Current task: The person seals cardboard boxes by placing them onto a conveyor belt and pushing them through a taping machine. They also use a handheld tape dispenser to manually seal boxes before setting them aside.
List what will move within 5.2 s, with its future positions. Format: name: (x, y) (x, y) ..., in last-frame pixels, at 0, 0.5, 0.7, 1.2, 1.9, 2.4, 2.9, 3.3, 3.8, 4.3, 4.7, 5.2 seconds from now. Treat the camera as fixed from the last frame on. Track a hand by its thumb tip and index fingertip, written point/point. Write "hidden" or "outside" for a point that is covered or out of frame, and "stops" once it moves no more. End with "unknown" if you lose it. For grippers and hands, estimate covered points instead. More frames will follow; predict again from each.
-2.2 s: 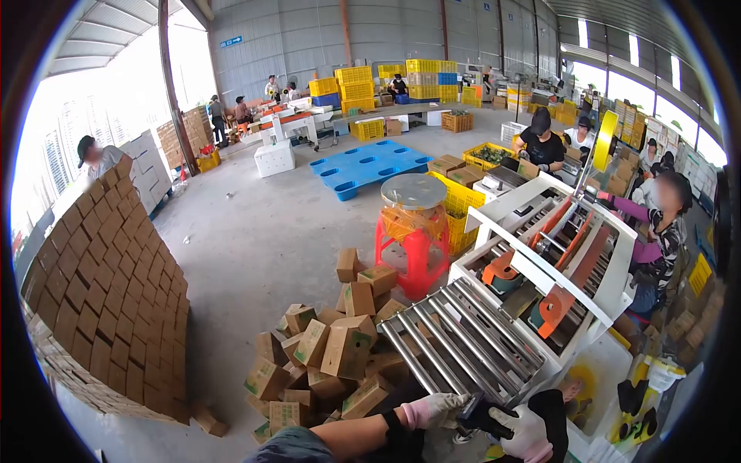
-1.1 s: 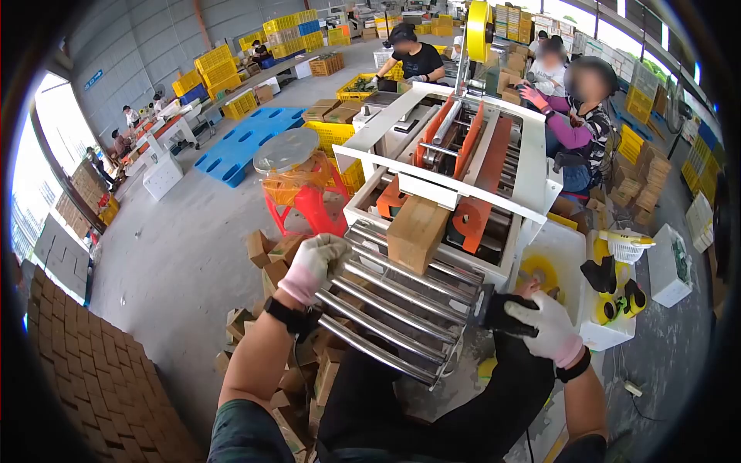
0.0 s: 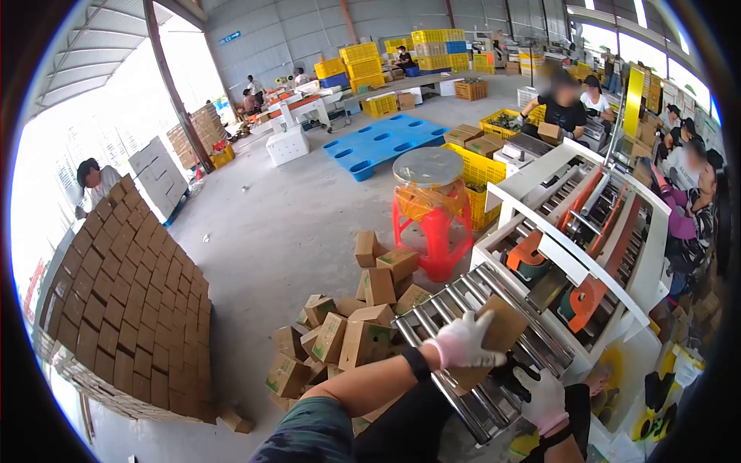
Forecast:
black handheld tape dispenser: (512, 377) (511, 392) (506, 397) (483, 422) (498, 444) (557, 446) (579, 357) (539, 349) (508, 388) (497, 419) (490, 434) (493, 438)
small brown cardboard box: (486, 341) (483, 352) (481, 356) (314, 356) (314, 356) hidden hidden hidden hidden hidden hidden hidden
small brown cardboard box: hidden hidden hidden hidden hidden (560, 314) (560, 314) (512, 317) (486, 343) (352, 339) (376, 357) (376, 357)
left hand: (501, 361)/(488, 310) (496, 374)/(493, 313) (491, 373)/(493, 313) (431, 378)/(430, 367) (479, 420)/(488, 424) (446, 340)/(450, 343) (488, 270)/(491, 273) (493, 312)/(493, 311) (502, 364)/(490, 301) (400, 357)/(377, 313) (475, 407)/(493, 417) (482, 417)/(486, 420)
right hand: (522, 399)/(517, 372) (516, 405)/(517, 373) (512, 411)/(513, 380) (494, 443)/(490, 415) (511, 459)/(502, 439) outside/(560, 449) (591, 381)/(584, 355) (556, 373)/(542, 348) (517, 399)/(515, 373) (507, 438)/(504, 412) (506, 454)/(498, 432) (508, 456)/(499, 438)

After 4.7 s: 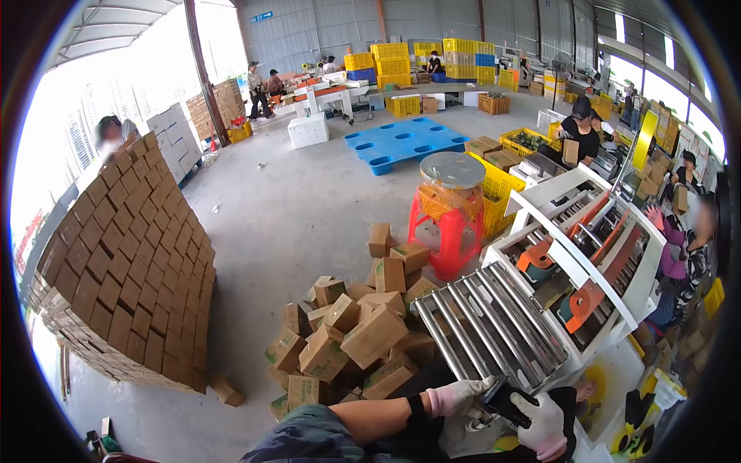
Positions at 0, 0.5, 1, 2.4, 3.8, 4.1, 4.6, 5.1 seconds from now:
black handheld tape dispenser: (505, 402) (507, 406) (545, 421) (544, 411) (547, 334) (533, 354) (562, 377) (580, 361)
small brown cardboard box: (374, 336) (374, 336) (374, 336) (374, 336) (374, 336) (374, 336) (374, 336) (398, 337)
small brown cardboard box: hidden hidden hidden hidden (503, 315) (509, 319) (412, 284) (313, 281)
left hand: (489, 379)/(502, 392) (492, 392)/(495, 396) (454, 345)/(460, 347) (460, 342)/(461, 347) (505, 288)/(502, 281) (530, 334)/(520, 281) (432, 291)/(411, 253) (389, 336)/(372, 347)
right hand: (517, 422)/(512, 399) (518, 424)/(513, 404) (552, 439)/(549, 425) (553, 429)/(547, 407) (560, 355)/(551, 332) (540, 367)/(539, 344) (570, 394)/(573, 367) (577, 385)/(591, 359)

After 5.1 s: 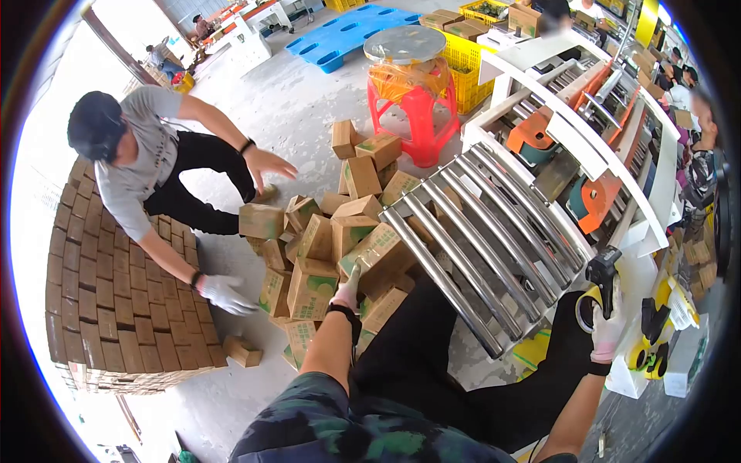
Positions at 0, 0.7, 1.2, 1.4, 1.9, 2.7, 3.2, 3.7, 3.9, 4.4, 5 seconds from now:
black handheld tape dispenser: (602, 278) (593, 281) (587, 294) (576, 306) (546, 328) (542, 326) (544, 316) (535, 325) (529, 329) (578, 337) (618, 289)
small brown cardboard box: (377, 257) (326, 268) hidden hidden hidden hidden hidden hidden hidden hidden hidden
left hand: (364, 261)/(352, 274) (292, 282)/(310, 281) (333, 274)/(346, 273) (445, 256)/(458, 268) (499, 287)/(508, 294) (497, 281)/(499, 279) (504, 271)/(525, 306) (513, 304)/(514, 309) (508, 303)/(508, 306) (444, 248)/(445, 249) (483, 139)/(489, 141)
right hand: (600, 310)/(616, 278) (596, 311)/(607, 279) (585, 316)/(599, 294) (575, 327)/(590, 304) (560, 344)/(551, 323) (556, 349)/(548, 320) (554, 339)/(560, 311) (551, 338)/(549, 312) (547, 339)/(542, 315) (588, 353)/(581, 338) (620, 312)/(623, 283)

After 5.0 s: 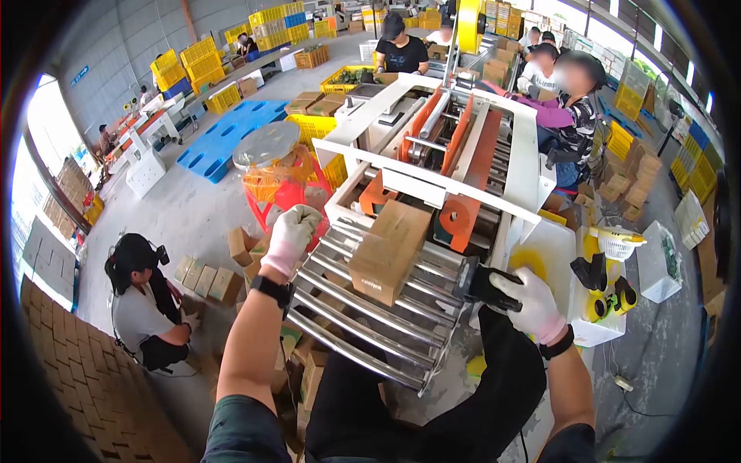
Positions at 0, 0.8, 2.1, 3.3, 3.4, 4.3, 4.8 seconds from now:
black handheld tape dispenser: (491, 287) (408, 321) (435, 370) (414, 319) (406, 332) (424, 354) (427, 370)
small brown cardboard box: (390, 251) (352, 299) (247, 393) hidden hidden hidden hidden
small brown cardboard box: hidden hidden (394, 241) (366, 299) (357, 311) (299, 353) (264, 376)
left hand: (315, 224)/(320, 224) (349, 281)/(336, 258) (402, 360)/(417, 364) (351, 297)/(346, 289) (331, 285)/(332, 281) (278, 361)/(254, 336) (397, 364)/(406, 366)
right hand: (507, 303)/(490, 281) (439, 332)/(409, 317) (450, 389)/(441, 361) (444, 332)/(412, 316) (437, 344)/(405, 328) (445, 374)/(430, 343) (453, 385)/(436, 363)

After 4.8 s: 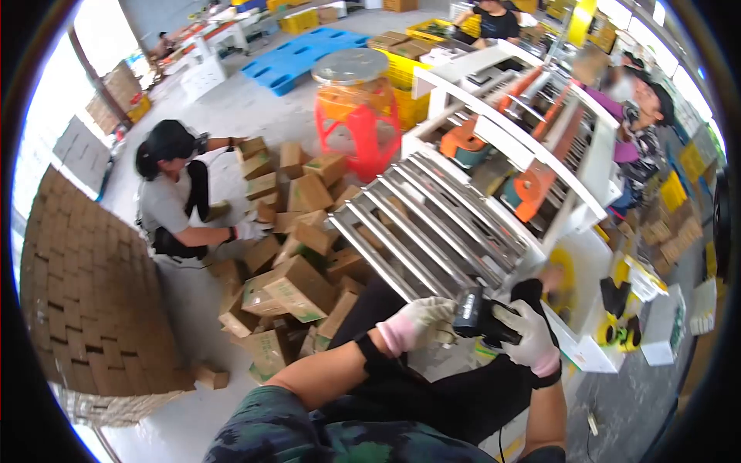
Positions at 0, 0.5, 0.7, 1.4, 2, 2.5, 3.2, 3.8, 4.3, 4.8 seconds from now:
black handheld tape dispenser: (480, 317) (476, 321) (477, 317) (566, 272) (492, 235) (459, 276) (485, 303) (481, 317) (482, 324) (524, 337)
small brown cardboard box: hidden hidden hidden (488, 181) (437, 219) (419, 243) (360, 267) (310, 287) (310, 287) hidden
left hand: (452, 303)/(457, 309) (447, 307)/(455, 312) (450, 303)/(452, 306) (418, 126)/(421, 131) (430, 205)/(430, 202) (443, 264)/(424, 198) (330, 267)/(310, 226) (447, 315)/(461, 321) (451, 311)/(453, 318) (371, 246)/(373, 252)
right hand: (497, 340)/(494, 311) (493, 340)/(485, 315) (501, 340)/(488, 313) (573, 289)/(569, 264) (512, 258)/(495, 230) (475, 294)/(457, 261) (497, 328)/(495, 289) (493, 343)/(491, 312) (510, 341)/(487, 318) (543, 357)/(529, 337)

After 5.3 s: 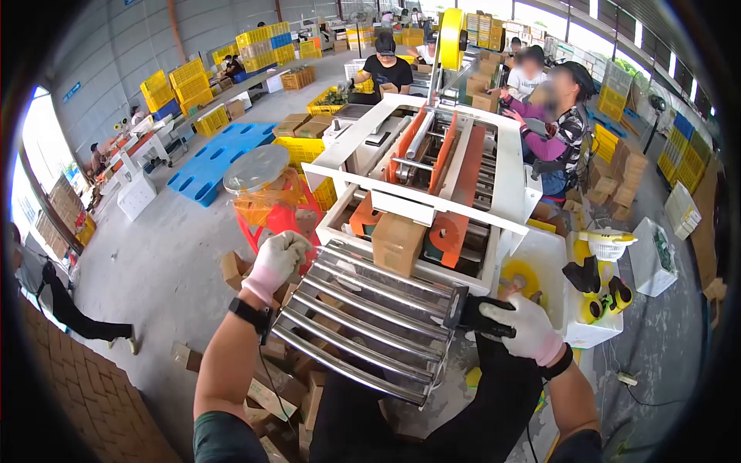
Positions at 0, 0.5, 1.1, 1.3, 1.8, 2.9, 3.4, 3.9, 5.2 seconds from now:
black handheld tape dispenser: (482, 315) (426, 280) (401, 360) (412, 370) (435, 376) (425, 399) (481, 376) (492, 348) (405, 329)
small brown cardboard box: (398, 243) (385, 269) (349, 338) (352, 338) (316, 367) (269, 405) hidden hidden hidden
left hand: (300, 247)/(308, 248) (364, 274)/(368, 271) (353, 330)/(324, 302) (354, 324)/(324, 301) (332, 391)/(290, 336) (387, 385)/(389, 388) (299, 349)/(303, 352) (294, 294)/(301, 296) (346, 311)/(338, 297)
right hand: (504, 332)/(480, 311) (452, 293)/(425, 274) (425, 373)/(396, 356) (425, 377)/(399, 350) (455, 389)/(434, 359) (463, 402)/(425, 399) (508, 379)/(481, 374) (518, 356)/(495, 346) (438, 341)/(407, 327)

